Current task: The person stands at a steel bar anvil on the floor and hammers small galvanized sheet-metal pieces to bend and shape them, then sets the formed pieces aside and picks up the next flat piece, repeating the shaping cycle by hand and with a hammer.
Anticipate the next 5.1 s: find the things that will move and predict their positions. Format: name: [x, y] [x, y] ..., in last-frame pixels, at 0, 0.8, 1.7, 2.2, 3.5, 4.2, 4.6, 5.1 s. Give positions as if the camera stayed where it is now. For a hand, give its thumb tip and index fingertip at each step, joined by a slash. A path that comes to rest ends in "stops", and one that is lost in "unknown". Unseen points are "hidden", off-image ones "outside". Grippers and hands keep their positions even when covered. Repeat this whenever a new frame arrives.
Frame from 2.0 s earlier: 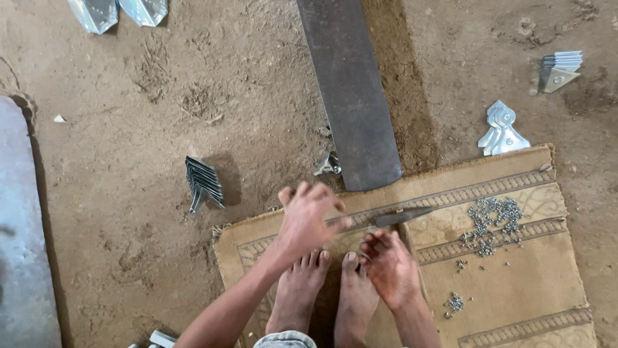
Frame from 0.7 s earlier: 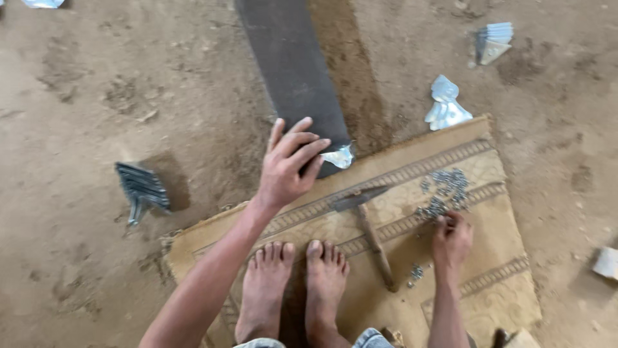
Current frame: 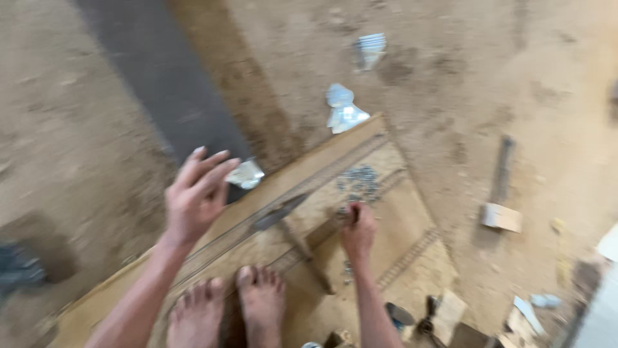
wooden-handled hammer: [295, 239] [299, 236] [415, 254] [288, 237] [296, 227] [329, 236] [293, 218] [290, 229]
small galvanized corner piece: [246, 175] [238, 176] [232, 172] [229, 180] [236, 169] [235, 173] [234, 174] hidden
left hand: [223, 176]/[234, 163] [219, 176]/[225, 162] [212, 174]/[223, 159] [214, 165]/[233, 165] [218, 163]/[220, 154] [223, 169]/[226, 161] [218, 167]/[224, 159] [49, 283]/[59, 274]
right hand: [349, 207]/[350, 205] [314, 263]/[323, 257] [373, 284]/[378, 262] [316, 255]/[314, 254] [309, 250]/[320, 241] [338, 263]/[357, 253] [302, 252]/[307, 249] [310, 257]/[310, 253]

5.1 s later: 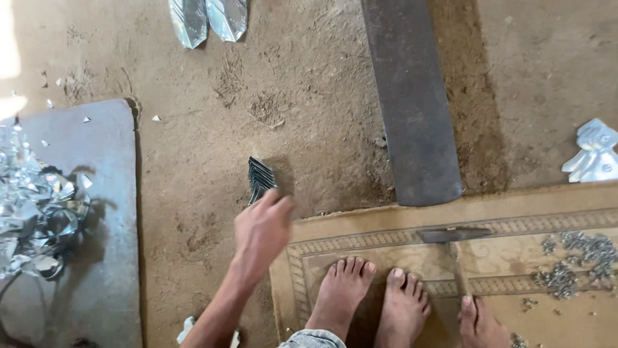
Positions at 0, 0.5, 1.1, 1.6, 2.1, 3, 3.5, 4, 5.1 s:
wooden-handled hammer: [458, 261] [458, 268] [459, 263] [456, 268] [453, 273] stops
dark stack of nested bent metal pieces: [261, 180] [260, 186] [272, 163] outside outside outside stops
shiny stack of galvanized corner pieces: [593, 154] [593, 154] [593, 154] [593, 154] [606, 159] [600, 150] [419, 207] stops
left hand: [288, 208]/[293, 205] [255, 202]/[274, 165] [269, 184]/[286, 158] [262, 1]/outside unknown
right hand: [468, 302]/[467, 298] [466, 303]/[466, 306] [445, 292]/[445, 294] [429, 236]/[431, 242] [611, 189]/outside [583, 172]/[614, 165] [388, 290]/[392, 281] outside [388, 267]/[393, 254]

